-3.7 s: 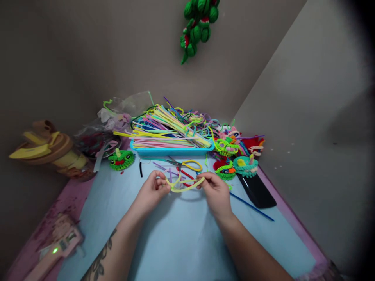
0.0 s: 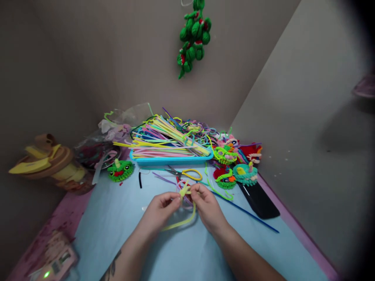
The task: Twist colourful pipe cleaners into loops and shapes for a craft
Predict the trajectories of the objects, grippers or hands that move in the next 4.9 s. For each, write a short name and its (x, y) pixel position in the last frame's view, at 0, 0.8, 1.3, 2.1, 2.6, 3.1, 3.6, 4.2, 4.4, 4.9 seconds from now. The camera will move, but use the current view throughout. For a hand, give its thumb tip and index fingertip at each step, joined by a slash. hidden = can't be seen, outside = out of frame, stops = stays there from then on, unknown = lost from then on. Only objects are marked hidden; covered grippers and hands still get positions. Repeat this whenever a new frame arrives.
yellow and lilac looped pipe cleaner piece: (185, 195) (167, 183) (161, 182) (153, 128) (170, 130) (169, 128) (168, 128) (167, 128) (168, 130) (155, 133)
left hand: (183, 198)/(186, 200) (163, 186)/(156, 189) (158, 188)/(148, 190) (151, 147)/(136, 151) (174, 143)/(162, 138) (172, 140)/(153, 138) (171, 140)/(149, 139) (171, 140)/(149, 140) (171, 141)/(151, 140) (157, 133)/(139, 136)
right hand: (192, 190)/(191, 195) (197, 205)/(194, 192) unknown

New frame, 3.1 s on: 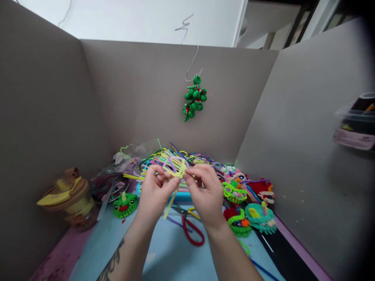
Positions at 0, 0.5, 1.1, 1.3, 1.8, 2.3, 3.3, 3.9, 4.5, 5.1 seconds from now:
yellow and lilac looped pipe cleaner piece: (177, 168) (176, 168) (175, 168) (176, 170) (165, 170) (154, 167) (164, 177) (179, 176) (179, 173) (178, 168)
left hand: (180, 178)/(163, 175) (179, 179)/(160, 176) (178, 179)/(160, 178) (179, 180)/(162, 178) (166, 171)/(151, 172) (153, 168)/(138, 170) (175, 175)/(164, 174) (180, 184)/(169, 178) (175, 177)/(165, 171) (180, 177)/(169, 169)
right hand: (188, 174)/(185, 173) (186, 180)/(179, 176) (186, 181)/(180, 178) (186, 179)/(181, 182) (176, 193)/(162, 194) (181, 214)/(169, 218) (178, 183)/(173, 185) (182, 177)/(188, 182) (182, 174)/(181, 178) (181, 173)/(180, 177)

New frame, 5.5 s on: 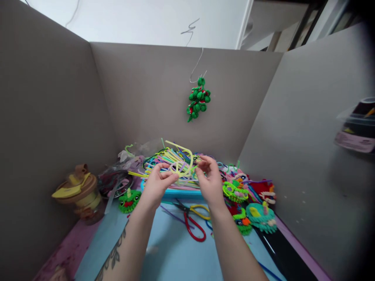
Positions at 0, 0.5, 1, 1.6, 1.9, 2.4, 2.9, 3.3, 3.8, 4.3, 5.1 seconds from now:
yellow and lilac looped pipe cleaner piece: (182, 169) (182, 174) (176, 172) (181, 175) (181, 174) (174, 163) (167, 159) (177, 165) (182, 168) (183, 172) (170, 169)
left hand: (180, 174)/(169, 168) (175, 176)/(167, 170) (172, 172)/(162, 168) (178, 180)/(169, 171) (179, 178)/(169, 171) (173, 169)/(162, 166) (164, 166)/(154, 166) (177, 171)/(165, 168) (185, 178)/(173, 174) (184, 180)/(172, 173) (171, 169)/(159, 167)
right hand: (198, 168)/(199, 157) (206, 167)/(201, 164) (194, 175)/(190, 176) (191, 173)/(195, 172) (187, 177)/(188, 179) (185, 176)/(185, 180) (178, 208)/(181, 214) (186, 174)/(184, 174) (190, 175)/(188, 175) (190, 178)/(185, 179) (180, 192)/(170, 195)

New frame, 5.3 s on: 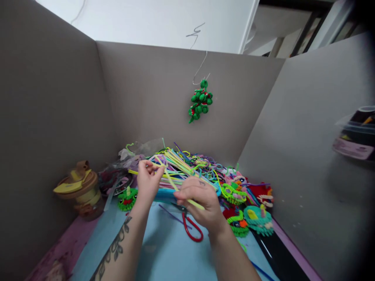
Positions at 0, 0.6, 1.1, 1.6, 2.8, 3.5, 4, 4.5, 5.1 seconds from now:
yellow and lilac looped pipe cleaner piece: (163, 165) (168, 165) (180, 169) (180, 175) (183, 168) (175, 163) (177, 164) (187, 170) (188, 174)
left hand: (165, 167)/(153, 165) (170, 170)/(161, 167) (181, 176)/(169, 168) (182, 181)/(174, 170) (182, 173)/(171, 168) (169, 164)/(158, 165) (172, 166)/(161, 168) (181, 178)/(170, 171) (178, 179)/(169, 173)
right hand: (177, 197)/(172, 200) (180, 178)/(176, 170) (185, 176)/(183, 176) (184, 178)/(185, 181) (185, 172)/(184, 175) (184, 175)/(183, 176) (183, 172)/(182, 178) (205, 169)/(199, 163) (206, 168)/(202, 166)

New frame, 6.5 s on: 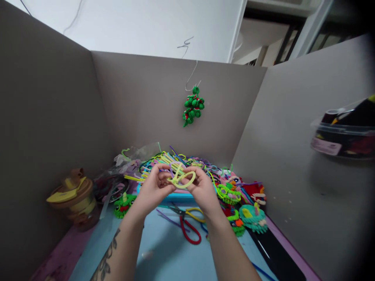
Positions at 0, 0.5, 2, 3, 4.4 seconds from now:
yellow and lilac looped pipe cleaner piece: (180, 176) (170, 166) (169, 164) (175, 170) (168, 169)
left hand: (177, 187)/(170, 171) (175, 176)/(164, 164) (165, 171)/(161, 160) (171, 173)/(167, 167) (168, 171)/(162, 167)
right hand: (181, 180)/(184, 173) (176, 181)/(179, 185) (181, 178)/(179, 178) (185, 177)/(179, 175) (173, 185)/(165, 174)

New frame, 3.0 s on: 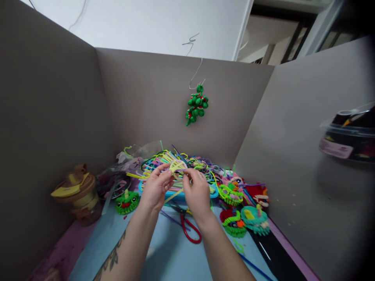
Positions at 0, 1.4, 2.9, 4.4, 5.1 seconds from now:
yellow and lilac looped pipe cleaner piece: (178, 169) (170, 167) (181, 174) (178, 166) (182, 169)
left hand: (173, 172)/(169, 166) (170, 170)/(164, 166) (182, 180)/(174, 174) (175, 172)/(164, 168) (179, 176)/(168, 172)
right hand: (187, 177)/(181, 174) (175, 184)/(168, 173) (185, 175)/(187, 180) (193, 171)/(191, 170) (190, 173)/(190, 169)

